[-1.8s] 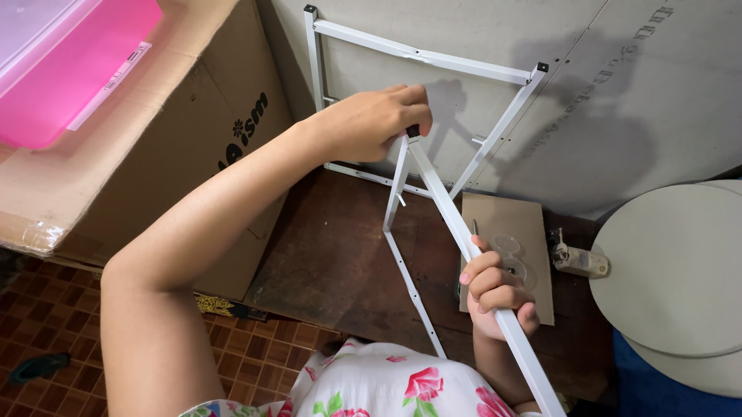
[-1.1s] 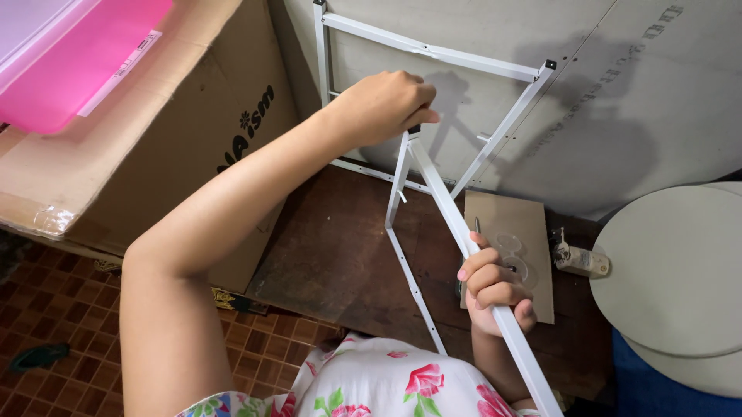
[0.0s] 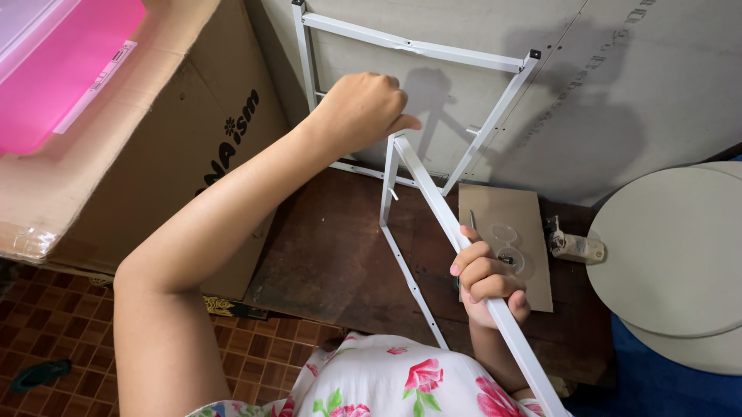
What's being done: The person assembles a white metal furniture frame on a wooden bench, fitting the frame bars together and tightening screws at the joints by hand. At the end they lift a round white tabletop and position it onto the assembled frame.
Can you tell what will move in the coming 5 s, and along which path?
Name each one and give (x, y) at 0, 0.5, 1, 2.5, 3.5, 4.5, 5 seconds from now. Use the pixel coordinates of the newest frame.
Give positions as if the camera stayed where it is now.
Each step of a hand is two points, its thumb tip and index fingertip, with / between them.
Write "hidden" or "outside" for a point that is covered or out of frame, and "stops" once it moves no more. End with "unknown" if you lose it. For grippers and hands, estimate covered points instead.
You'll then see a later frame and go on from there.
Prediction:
white metal rectangular frame: (451, 225) (451, 226) (450, 226) (452, 227) (450, 225) (451, 227) (456, 268)
small black screw-in foot: hidden hidden hidden hidden hidden (471, 170) (494, 199)
left hand: (408, 128)/(377, 115) (416, 127)/(385, 107) (413, 130)/(388, 113) (399, 123)/(401, 122) (419, 124)/(388, 114) (476, 188)/(477, 164) (490, 244)/(509, 232)
right hand: (522, 290)/(475, 298) (521, 291)/(474, 298) (519, 291)/(471, 299) (521, 293)/(472, 299) (520, 292)/(472, 298) (511, 290)/(475, 288) (506, 240)/(504, 227)

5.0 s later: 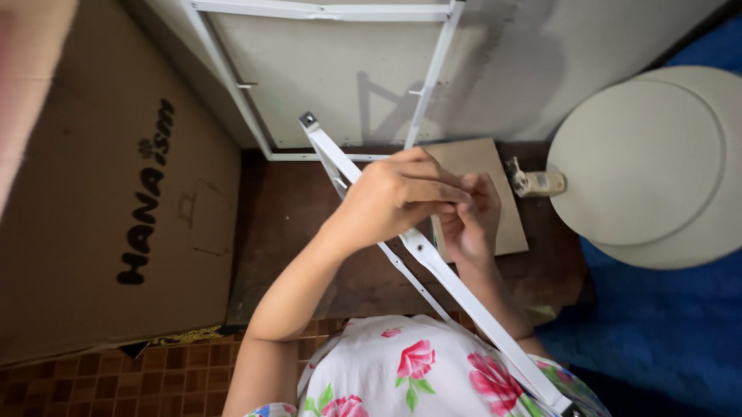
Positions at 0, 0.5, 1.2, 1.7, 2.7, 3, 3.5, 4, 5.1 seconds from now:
white metal rectangular frame: (417, 246) (417, 244) (429, 230) (454, 212) (320, 145) (261, 131) (197, 123) (178, 102) (176, 102)
small black screw-in foot: (444, 163) (468, 179) hidden hidden hidden hidden hidden hidden hidden
left hand: (447, 212)/(463, 197) (464, 203)/(459, 173) (460, 179)/(456, 169) (434, 206)/(433, 156) (346, 325)/(346, 274) (335, 303)/(335, 285) (287, 274)/(286, 269) (267, 262)/(271, 277) (269, 259)/(272, 275)
right hand: (466, 202)/(463, 188) (471, 187)/(473, 180) (486, 207)/(488, 200) (565, 352)/(606, 297) (417, 328)/(425, 282) (327, 320)/(335, 275) (192, 307)/(169, 273) (369, 187)/(381, 158) (444, 109)/(442, 125)

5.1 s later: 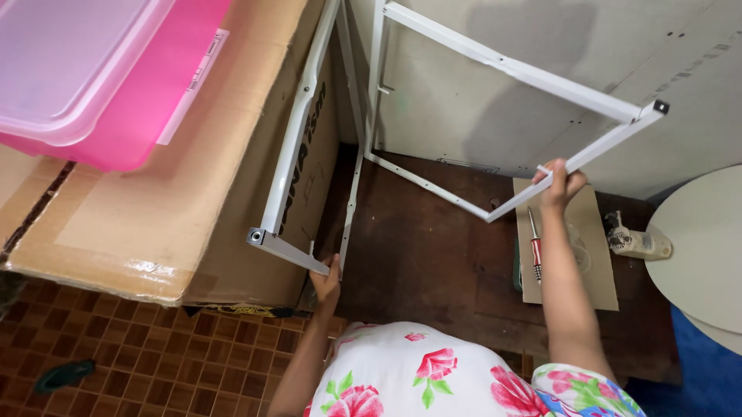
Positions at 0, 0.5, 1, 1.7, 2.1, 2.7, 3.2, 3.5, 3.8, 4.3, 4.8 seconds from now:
white metal rectangular frame: (306, 90) (309, 90) (305, 87) (304, 82) (300, 82) (299, 77) (428, 205) stops
white metal rectangular frame: (501, 61) (473, 85) (357, 134) (315, 118) (321, 99) (317, 103) (448, 208) stops
smaller round white tabletop: (710, 251) (710, 251) (710, 251) (710, 251) (710, 251) (710, 251) (710, 251) (710, 251) (710, 251) (710, 251) (736, 241)
left hand: (337, 257)/(336, 273) (337, 258)/(336, 275) (337, 257)/(335, 274) (326, 261)/(333, 258) (331, 258)/(330, 247) (332, 266)/(334, 261) (360, 288)/(336, 284) (445, 291)/(450, 289) (499, 300)/(511, 298) (520, 295)/(529, 293) (505, 293)/(511, 289)
right hand: (561, 160)/(549, 174) (511, 225)/(500, 222) (373, 300)/(378, 284) (309, 291)/(323, 281) (318, 275)/(330, 259) (335, 277)/(334, 234) (414, 274)/(423, 243) (497, 281)/(504, 261) (592, 299)/(594, 287) (730, 311)/outside (727, 295)/outside

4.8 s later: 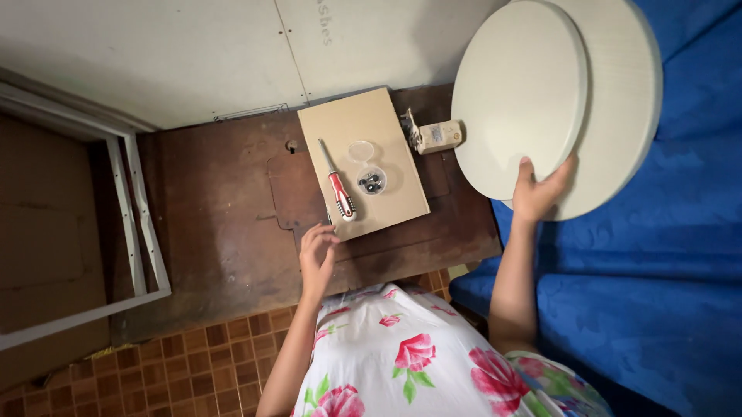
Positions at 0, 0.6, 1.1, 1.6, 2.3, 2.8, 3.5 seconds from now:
smaller round white tabletop: (518, 100) (535, 116) (467, 205) (283, 227) (238, 222) stops
left hand: (331, 248)/(335, 242) (335, 248)/(338, 244) (327, 233)/(316, 214) (153, 251)/(187, 226) (197, 276)/(196, 271) (209, 277)/(201, 275) (221, 276)/(205, 283)
right hand: (527, 160)/(562, 145) (544, 174)/(551, 177) (571, 252)/(593, 230) (394, 239)/(398, 219) (296, 164)/(296, 149) (283, 160)/(289, 151) (277, 168)/(276, 150)

